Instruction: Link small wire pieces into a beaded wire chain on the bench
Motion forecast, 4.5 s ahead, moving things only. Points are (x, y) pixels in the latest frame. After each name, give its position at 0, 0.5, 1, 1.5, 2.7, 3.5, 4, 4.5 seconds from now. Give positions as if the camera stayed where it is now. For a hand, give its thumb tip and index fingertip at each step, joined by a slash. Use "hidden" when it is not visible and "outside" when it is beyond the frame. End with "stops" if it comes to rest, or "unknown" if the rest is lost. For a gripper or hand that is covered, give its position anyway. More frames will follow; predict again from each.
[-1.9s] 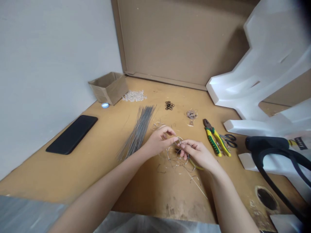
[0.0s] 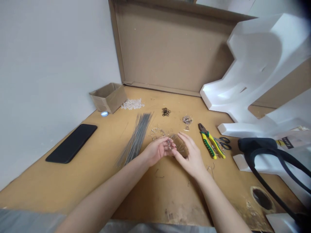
tangled bunch of bent wire pieces: (173, 144) (179, 152) (185, 154) (192, 151) (186, 152) (184, 157) stops
left hand: (169, 137)/(172, 141) (176, 145)/(180, 149) (176, 143)/(183, 151) (181, 151)/(185, 151) (176, 143)/(186, 162) (179, 152)/(180, 143) (186, 170)/(182, 145) (188, 175)/(187, 147)
right hand: (174, 151)/(177, 134) (181, 146)/(180, 149) (187, 142)/(194, 155) (193, 134)/(195, 146) (189, 145)/(194, 157) (187, 147)/(192, 159) (185, 142)/(191, 155) (185, 142)/(189, 155)

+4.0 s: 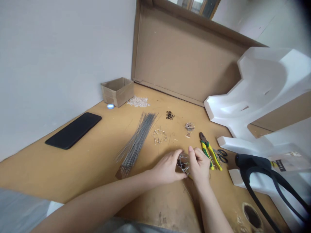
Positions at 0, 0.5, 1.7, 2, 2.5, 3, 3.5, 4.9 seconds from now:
tangled bunch of bent wire pieces: (183, 163) (185, 164) (197, 162) (191, 164) (187, 165) (184, 167) (192, 161) (184, 143)
left hand: (186, 176)/(184, 151) (188, 181)/(189, 153) (191, 171)/(196, 163) (189, 175)/(194, 165) (187, 169)/(188, 168) (187, 172)/(187, 172) (178, 159)/(181, 154) (182, 150)/(184, 137)
right hand: (190, 149)/(193, 163) (189, 149)/(191, 162) (201, 144)/(202, 159) (198, 145)/(199, 160) (194, 148)/(194, 163) (190, 149)/(192, 164) (197, 145)/(199, 160) (193, 143)/(190, 144)

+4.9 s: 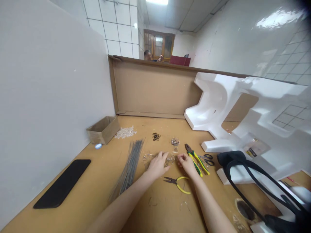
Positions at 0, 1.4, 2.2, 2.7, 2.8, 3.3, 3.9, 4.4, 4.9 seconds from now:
tangled bunch of bent wire pieces: (171, 159) (166, 159) (169, 163) (169, 163) (170, 163) (168, 164) (171, 166) (169, 170) (167, 170)
left hand: (169, 166)/(169, 153) (166, 152)/(166, 154) (169, 157)/(171, 161) (168, 155)/(168, 161) (167, 155)/(166, 161) (166, 155)/(164, 163) (173, 168)/(170, 155) (166, 164)/(166, 160) (162, 162)/(164, 161)
right hand: (178, 156)/(176, 158) (170, 162)/(169, 157) (169, 165)/(172, 169) (174, 163)/(176, 167) (176, 162)/(176, 160) (176, 160)/(173, 158) (176, 158)/(174, 160) (172, 160)/(171, 163) (172, 166)/(168, 161)

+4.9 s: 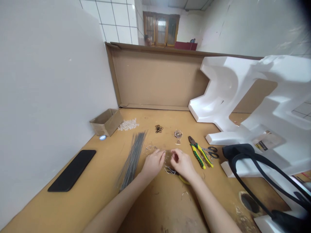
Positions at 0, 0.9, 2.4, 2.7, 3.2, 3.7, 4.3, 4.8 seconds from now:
tangled bunch of bent wire pieces: (169, 162) (167, 160) (168, 160) (167, 160) (164, 155) (165, 154) (165, 153) (161, 152)
left hand: (164, 154)/(166, 153) (161, 152)/(164, 151) (162, 153)/(165, 151) (163, 154)/(165, 153) (156, 151)/(159, 145) (158, 156)/(163, 149) (157, 156)/(161, 146) (154, 151)/(156, 142)
right hand: (174, 158)/(170, 153) (171, 156)/(171, 149) (175, 153)/(173, 149) (171, 156)/(171, 148) (169, 159)/(167, 161) (164, 162)/(162, 156) (165, 160)/(162, 161) (159, 161)/(159, 159)

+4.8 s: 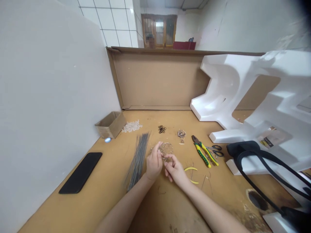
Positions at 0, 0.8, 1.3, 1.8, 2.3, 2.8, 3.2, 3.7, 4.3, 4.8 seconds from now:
tangled bunch of bent wire pieces: (166, 152) (169, 154) (171, 155) (171, 156) (172, 156) (172, 157) (180, 156) (182, 152) stops
small linked wire chain loop: (154, 149) (154, 149) (154, 149) (154, 149) (154, 149) (154, 149) (154, 149) (155, 153) (157, 154) (160, 150)
left hand: (159, 151)/(160, 142) (163, 153)/(164, 146) (164, 153)/(168, 147) (164, 151)/(167, 146) (165, 151)/(167, 147) (167, 152)/(168, 148) (162, 148)/(165, 147) (149, 141)/(152, 140) (153, 149)/(154, 150) (159, 152)/(160, 154)
right hand: (164, 161)/(164, 159) (173, 156)/(175, 147) (177, 154)/(175, 147) (178, 152)/(176, 148) (180, 149)/(176, 148) (176, 152)/(176, 148) (183, 148)/(181, 149) (186, 147)/(186, 146) (190, 149)/(193, 144) (203, 145)/(202, 142)

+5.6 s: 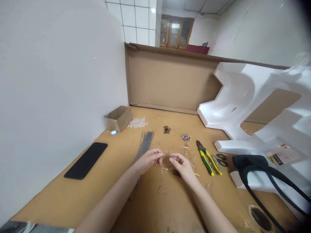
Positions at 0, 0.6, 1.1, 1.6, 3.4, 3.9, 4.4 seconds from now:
small linked wire chain loop: (166, 162) (164, 163) (163, 165) (155, 177) (161, 169) stops
left hand: (163, 154)/(163, 157) (161, 153)/(161, 153) (160, 155)/(161, 155) (156, 152)/(155, 155) (153, 152)/(151, 148) (152, 126)/(150, 124) (153, 124)/(151, 122)
right hand: (171, 159)/(170, 156) (175, 158)/(171, 161) (173, 161)/(169, 160) (156, 181)/(154, 180) (159, 180)/(156, 178) (159, 181)/(157, 182) (161, 178)/(158, 179)

